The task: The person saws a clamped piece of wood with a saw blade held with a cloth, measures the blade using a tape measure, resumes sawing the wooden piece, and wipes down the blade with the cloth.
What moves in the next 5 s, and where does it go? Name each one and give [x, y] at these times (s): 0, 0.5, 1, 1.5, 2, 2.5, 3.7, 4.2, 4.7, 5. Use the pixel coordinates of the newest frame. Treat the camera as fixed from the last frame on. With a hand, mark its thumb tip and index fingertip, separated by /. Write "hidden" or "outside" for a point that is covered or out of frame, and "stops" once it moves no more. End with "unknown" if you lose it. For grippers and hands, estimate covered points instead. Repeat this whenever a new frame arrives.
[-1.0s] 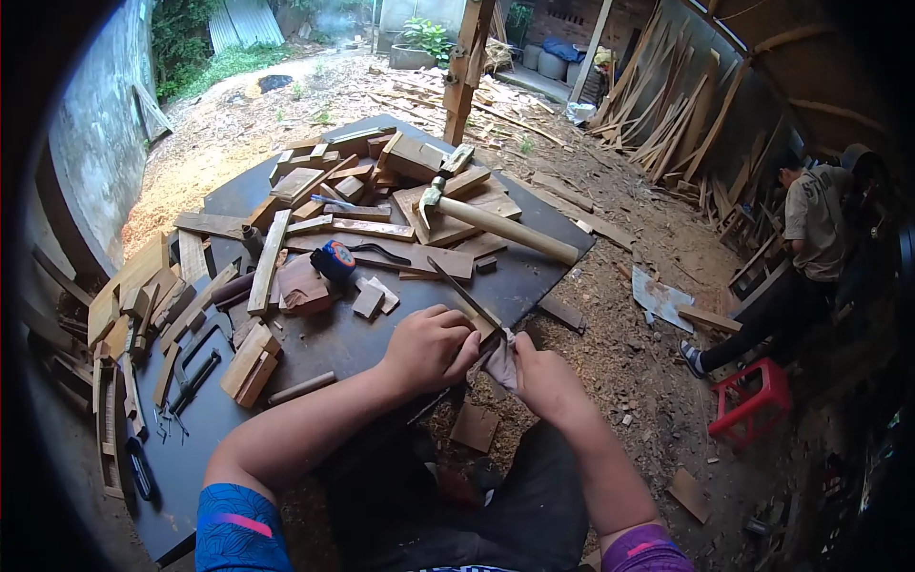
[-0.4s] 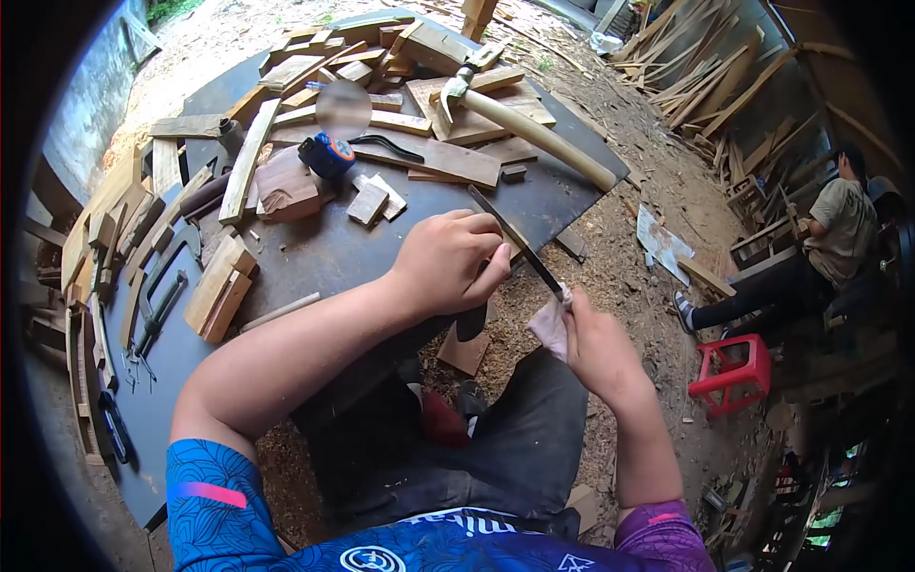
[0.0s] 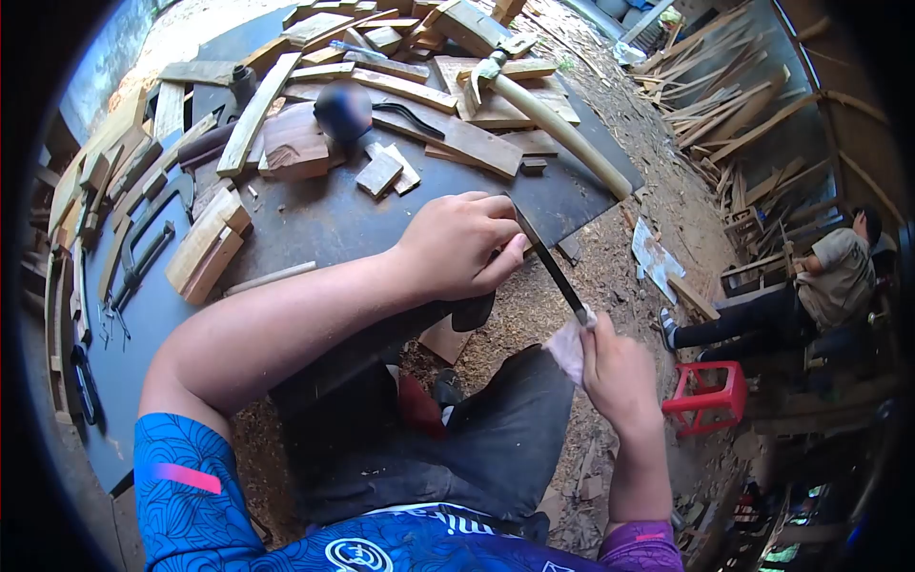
thin metal saw blade: [550, 266] [551, 271] [550, 266] [546, 259] [553, 265] [548, 251] [547, 259] [557, 301] [559, 313] [699, 325]
pale pink cloth: [568, 347] [558, 349] [552, 343] [550, 341] [555, 339] [566, 341] [556, 349] [565, 392] [554, 415] [687, 412]
left hand: [516, 242]/[503, 243] [515, 244]/[537, 197] [522, 257]/[543, 205] [521, 254]/[539, 203] [518, 243]/[532, 175] [481, 211]/[490, 131] [480, 204]/[486, 129] [489, 217]/[506, 156] [522, 392]/[508, 369] [517, 401]/[498, 375]
right hand: [580, 327]/[590, 328] [572, 325]/[577, 319] [568, 322]/[571, 318] [564, 315]/[566, 311] [564, 314]/[566, 314] [580, 316]/[581, 314] [571, 330]/[572, 321] [579, 374]/[581, 369] [578, 411]/[575, 401] [706, 402]/[698, 395]

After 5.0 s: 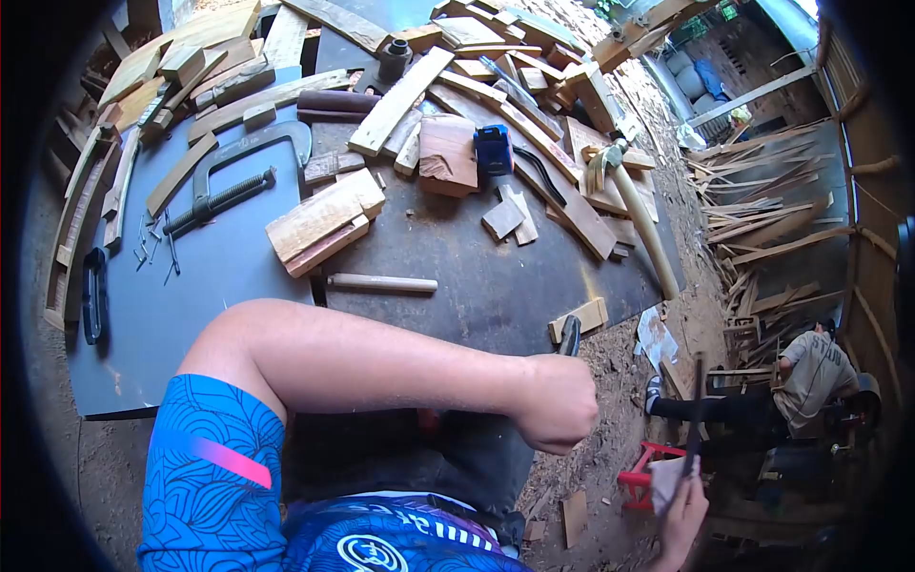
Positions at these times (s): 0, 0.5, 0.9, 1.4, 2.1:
thin metal saw blade: [696, 418] [669, 304] [571, 111] [570, 119] [621, 246]
pale pink cloth: [668, 482] [618, 341] [638, 378] [610, 279] [620, 304]
left hand: [561, 444]/[550, 419] [628, 296]/[628, 314] [600, 95]/[619, 115] [622, 46]/[651, 99] [554, 259]/[548, 248]
right hand: [685, 477]/[679, 471] [587, 379]/[612, 350] [656, 375]/[651, 365] [612, 295]/[606, 282] [613, 325]/[613, 317]

